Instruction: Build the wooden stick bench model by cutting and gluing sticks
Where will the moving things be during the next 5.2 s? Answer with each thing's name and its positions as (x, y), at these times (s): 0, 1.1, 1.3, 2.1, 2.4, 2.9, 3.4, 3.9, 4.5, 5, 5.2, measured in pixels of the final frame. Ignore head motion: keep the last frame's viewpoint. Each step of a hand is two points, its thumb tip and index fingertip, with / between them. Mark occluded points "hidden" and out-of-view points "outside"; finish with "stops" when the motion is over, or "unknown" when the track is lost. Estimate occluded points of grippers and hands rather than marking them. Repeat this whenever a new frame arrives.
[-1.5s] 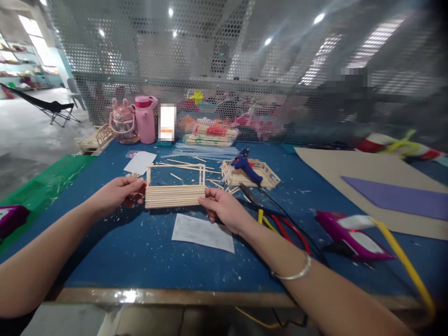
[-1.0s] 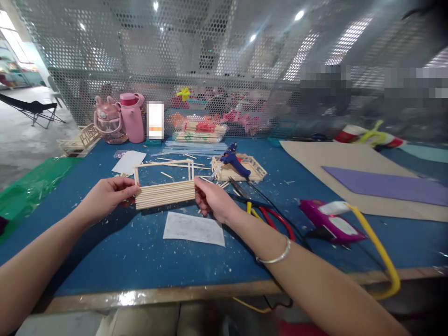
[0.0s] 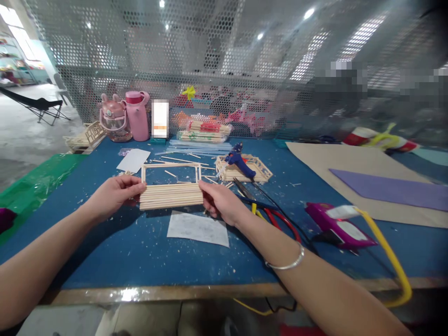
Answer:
thin wooden stick: hidden (181, 158) (181, 158) (180, 159) (188, 114) (215, 137) (265, 128) (236, 142) (269, 134) (260, 153) (307, 121)
left hand: (147, 185)/(144, 190) (137, 171)/(135, 188) (139, 173)/(139, 185) (153, 188)/(150, 177) (132, 170)/(132, 164) (201, 183)/(222, 194) (218, 199)/(220, 180) (222, 199)/(241, 185) (231, 209)/(228, 218) (231, 207)/(228, 226) (229, 245)/(230, 261)
right hand: (198, 181)/(203, 199) (225, 163)/(249, 177) (217, 154)/(232, 170) (184, 157)/(185, 154) (197, 138)/(194, 136) (185, 185)/(209, 180) unknown

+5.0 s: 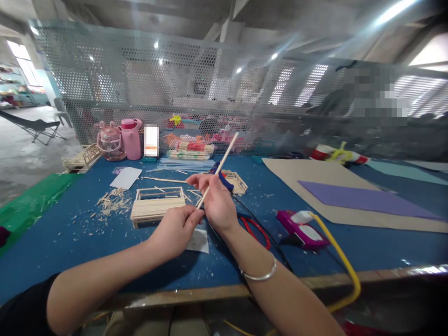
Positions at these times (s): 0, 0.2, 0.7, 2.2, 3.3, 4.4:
thin wooden stick: (218, 171) (241, 149) (167, 181) (163, 185) (159, 195) (163, 192)
left hand: (203, 213)/(203, 230) (202, 245)/(205, 260) (161, 169)/(164, 176) (142, 187)/(141, 197) (137, 197)/(139, 201) (128, 182)/(130, 182)
right hand: (220, 171)/(206, 186) (231, 163)/(219, 175) (193, 184)/(194, 198) (191, 183)/(187, 176) (186, 193)/(181, 197) (187, 192)/(185, 195)

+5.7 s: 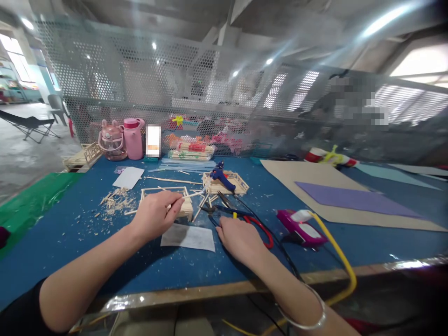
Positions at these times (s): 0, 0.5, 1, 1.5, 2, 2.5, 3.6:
thin wooden stick: (185, 196) (195, 218) (185, 203) (172, 188) (170, 186) (167, 186) (173, 202)
blue-handled cutting pliers: (218, 217) (218, 181) (212, 184) (222, 164) (188, 193) (185, 193) (219, 207)
left hand: (181, 200)/(184, 203) (194, 216)/(197, 228) (185, 204)/(191, 215) (175, 189)/(180, 200) (171, 189)/(169, 205) (168, 186)/(167, 203) (173, 208)/(188, 202)
right hand: (220, 226)/(221, 231) (227, 195)/(236, 201) (226, 225)/(201, 182) (212, 193)/(203, 156) (198, 210)/(182, 184) (193, 204)/(184, 177) (215, 216)/(224, 201)

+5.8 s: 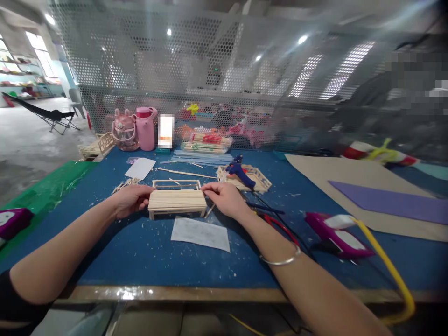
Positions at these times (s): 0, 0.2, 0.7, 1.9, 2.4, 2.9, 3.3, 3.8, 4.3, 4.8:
scissors with red and yellow handles: (272, 224) (272, 224) (272, 224) (272, 224) (266, 221) (321, 229) (224, 220) (182, 216) (201, 199) (199, 189)
right hand: (206, 191)/(199, 192) (205, 194)/(198, 193) (200, 191)/(199, 193) (227, 187)/(231, 194) (266, 230)/(265, 222) (311, 241)/(302, 227) (211, 203)/(213, 221) (199, 199)/(203, 219) (213, 195)/(220, 203) (199, 199)/(198, 188)

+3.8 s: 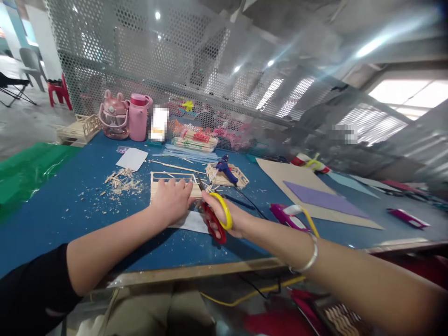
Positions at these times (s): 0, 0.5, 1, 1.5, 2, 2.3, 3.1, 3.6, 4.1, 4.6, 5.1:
scissors with red and yellow handles: (212, 203) (233, 189) (237, 180) (251, 182) (247, 188) (259, 191) (248, 189) (242, 187) (244, 187) (241, 189) (237, 190)
left hand: (194, 198)/(192, 184) (201, 190)/(196, 166) (188, 168)/(189, 174) (198, 181)/(190, 199) (199, 185)/(198, 195) (206, 192)/(201, 204) (203, 187)/(197, 204) (193, 183)/(190, 197) (202, 185)/(194, 206) (204, 188)/(197, 210) (199, 189)/(198, 206)
right hand: (201, 191)/(204, 209) (216, 188)/(219, 194) (205, 191)/(202, 181) (203, 191)/(210, 176) (200, 195)/(208, 192) (205, 196)/(215, 196) (207, 199)/(212, 198) (205, 195)/(205, 190) (208, 198)/(207, 187) (208, 201)/(205, 188) (207, 199)/(205, 192)

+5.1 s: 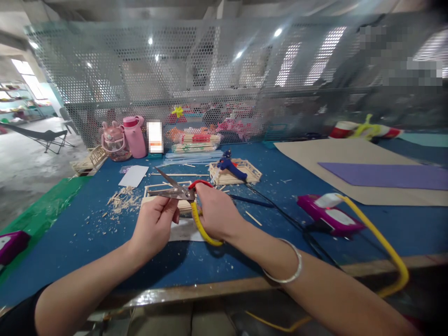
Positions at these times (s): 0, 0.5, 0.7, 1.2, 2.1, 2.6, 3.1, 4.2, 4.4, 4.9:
scissors with red and yellow handles: (191, 195) (198, 188) (194, 195) (193, 196) (194, 199) (195, 193) (194, 196) (193, 192) stops
left hand: (176, 197)/(178, 215) (176, 191)/(175, 196) (176, 191)/(176, 191) (177, 197)/(179, 194) (176, 197)/(179, 199) (174, 193)/(178, 196) (172, 198)/(181, 198) (174, 193)/(176, 193) (175, 195)/(173, 193) (172, 195)/(176, 199)
right hand: (196, 206)/(194, 198) (198, 202)/(194, 194) (195, 206)/(195, 199) (197, 209)/(194, 202) (198, 211)/(195, 208) (198, 207)/(196, 198) (198, 209)/(193, 198) (198, 205)/(193, 194) (196, 206)/(191, 194) (195, 207)/(192, 198)

